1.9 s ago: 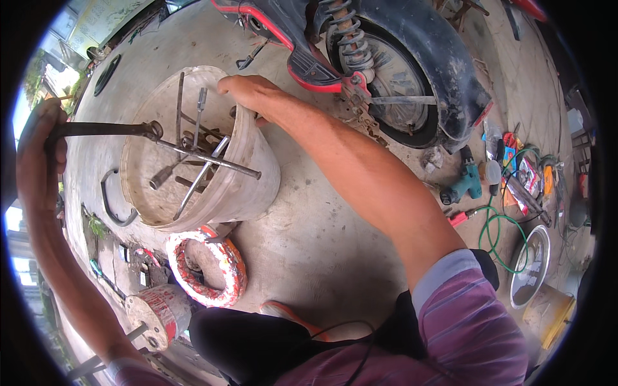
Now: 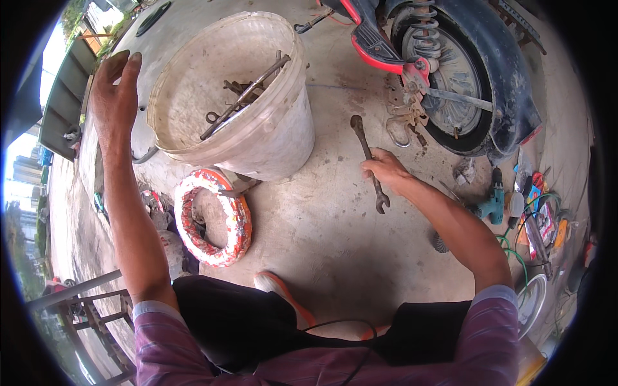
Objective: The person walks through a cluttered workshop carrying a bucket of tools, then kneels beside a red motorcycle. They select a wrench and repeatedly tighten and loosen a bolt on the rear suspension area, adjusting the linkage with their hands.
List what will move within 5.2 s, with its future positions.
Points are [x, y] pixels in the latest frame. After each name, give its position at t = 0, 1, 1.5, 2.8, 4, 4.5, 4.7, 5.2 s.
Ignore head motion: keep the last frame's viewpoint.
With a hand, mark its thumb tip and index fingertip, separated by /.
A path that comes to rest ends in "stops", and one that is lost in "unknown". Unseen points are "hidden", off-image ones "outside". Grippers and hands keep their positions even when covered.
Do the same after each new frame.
white plastic tool bucket: [234, 96] [300, 126] [326, 139] [234, 102] [235, 95] stops
steel combination wrench: [370, 164] hidden hidden [348, 151] stops
long wrench with socket head: hidden hidden [329, 88] [372, 48] [412, 153] [410, 150] [414, 158] [407, 139]
left hand: [136, 53]/[125, 54] [223, 82]/[233, 42] [265, 95]/[277, 42] [160, 94]/[172, 95] [408, 117]/[408, 129] [411, 119]/[402, 127] [415, 123]/[401, 129] outside
right hand: [364, 164]/[364, 164] [437, 130]/[440, 109] [313, 98]/[330, 102] [483, 46]/[453, 45] [413, 178]/[412, 188] [405, 172]/[406, 187] [420, 163]/[411, 189] [418, 157]/[408, 186]

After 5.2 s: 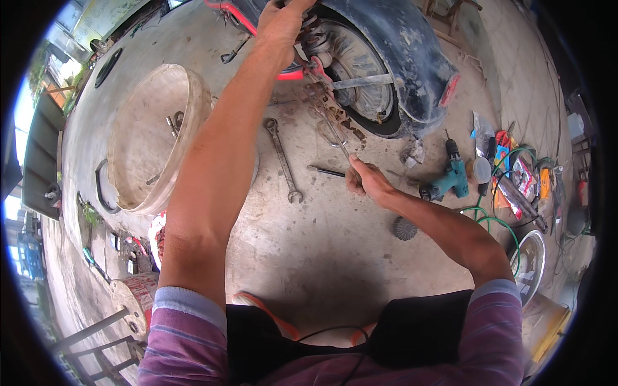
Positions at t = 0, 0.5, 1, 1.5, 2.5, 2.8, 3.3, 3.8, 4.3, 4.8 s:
long wrench with socket head: [338, 138] [339, 141] [342, 142] [325, 138] [340, 151] [351, 145] [343, 108] [358, 121] [343, 95] [316, 110]
left hand: outside outside/[294, 10] outside/[299, 15] [292, 4]/[282, 18] [306, 6]/[295, 22] outside/[303, 20] [313, 7]/[298, 22] [356, 148]/[351, 113] [378, 139]/[381, 124] [291, 32]/[276, 33]
right hand: [353, 153]/[351, 183] [349, 156]/[357, 190] [355, 157]/[366, 187] [338, 158]/[341, 186] [348, 161]/[352, 191] [360, 158]/[364, 191] [345, 120]/[355, 147] [365, 162]/[388, 159] unknown

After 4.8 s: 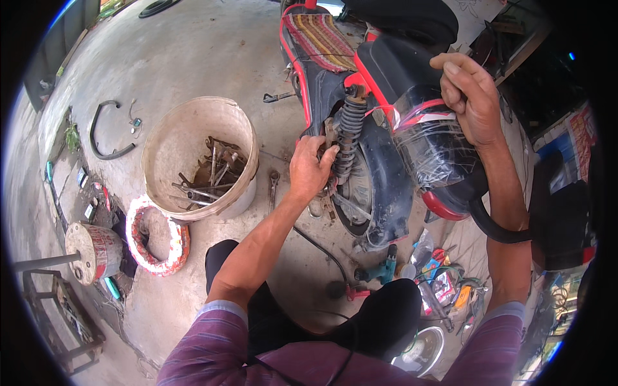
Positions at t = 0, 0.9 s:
long wrench with socket head: [319, 207] [289, 199]
left hand: [334, 151]/[324, 144] [297, 201]/[296, 205]
right hand: [448, 63]/[429, 59] [471, 50]/[451, 47]

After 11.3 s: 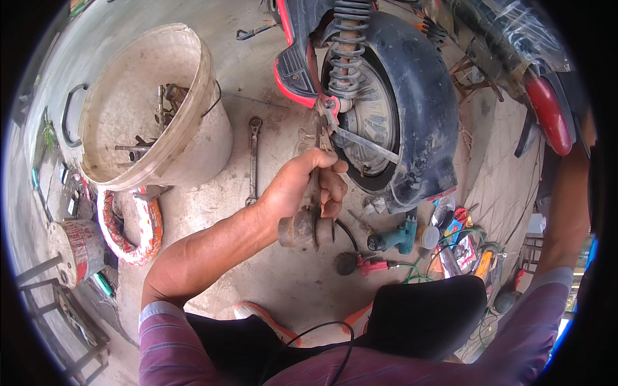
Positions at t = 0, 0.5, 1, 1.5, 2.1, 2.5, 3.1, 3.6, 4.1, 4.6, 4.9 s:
long wrench with socket head: [314, 188] [282, 227] [277, 233] stops
teal cordless drill: [398, 237] [398, 237] [398, 237] [398, 237] [398, 237] [398, 237] [388, 238] [401, 215] stops
left hand: [321, 155]/[329, 165] [287, 217]/[276, 212] [299, 118]/[295, 113] [279, 112]/[278, 106] [284, 116]/[279, 108] [295, 118]/[293, 112] [302, 115]/[301, 111] [301, 108]/[299, 117] [302, 109]/[298, 115] [308, 107]/[304, 114] [314, 116]/[304, 113]

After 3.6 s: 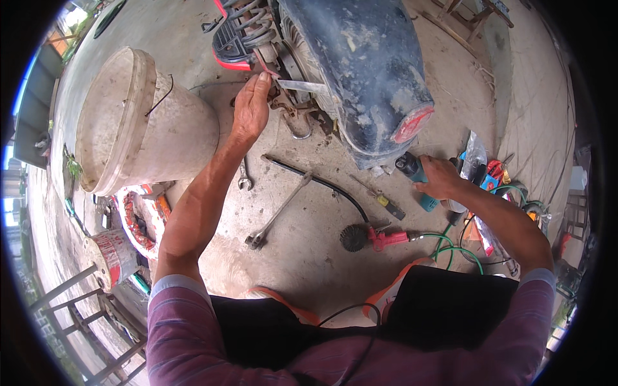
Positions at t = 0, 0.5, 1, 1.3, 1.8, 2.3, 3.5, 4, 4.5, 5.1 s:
left hand: [262, 75]/[270, 85] [262, 75]/[268, 83] [264, 71]/[271, 80] [271, 78]/[270, 78] [273, 80]/[269, 81] [270, 74]/[273, 85] [269, 78]/[272, 76] [270, 74]/[275, 83] [273, 78]/[270, 85] [272, 72]/[273, 81]
right hand: [416, 188]/[421, 166] [422, 171]/[423, 156] stops

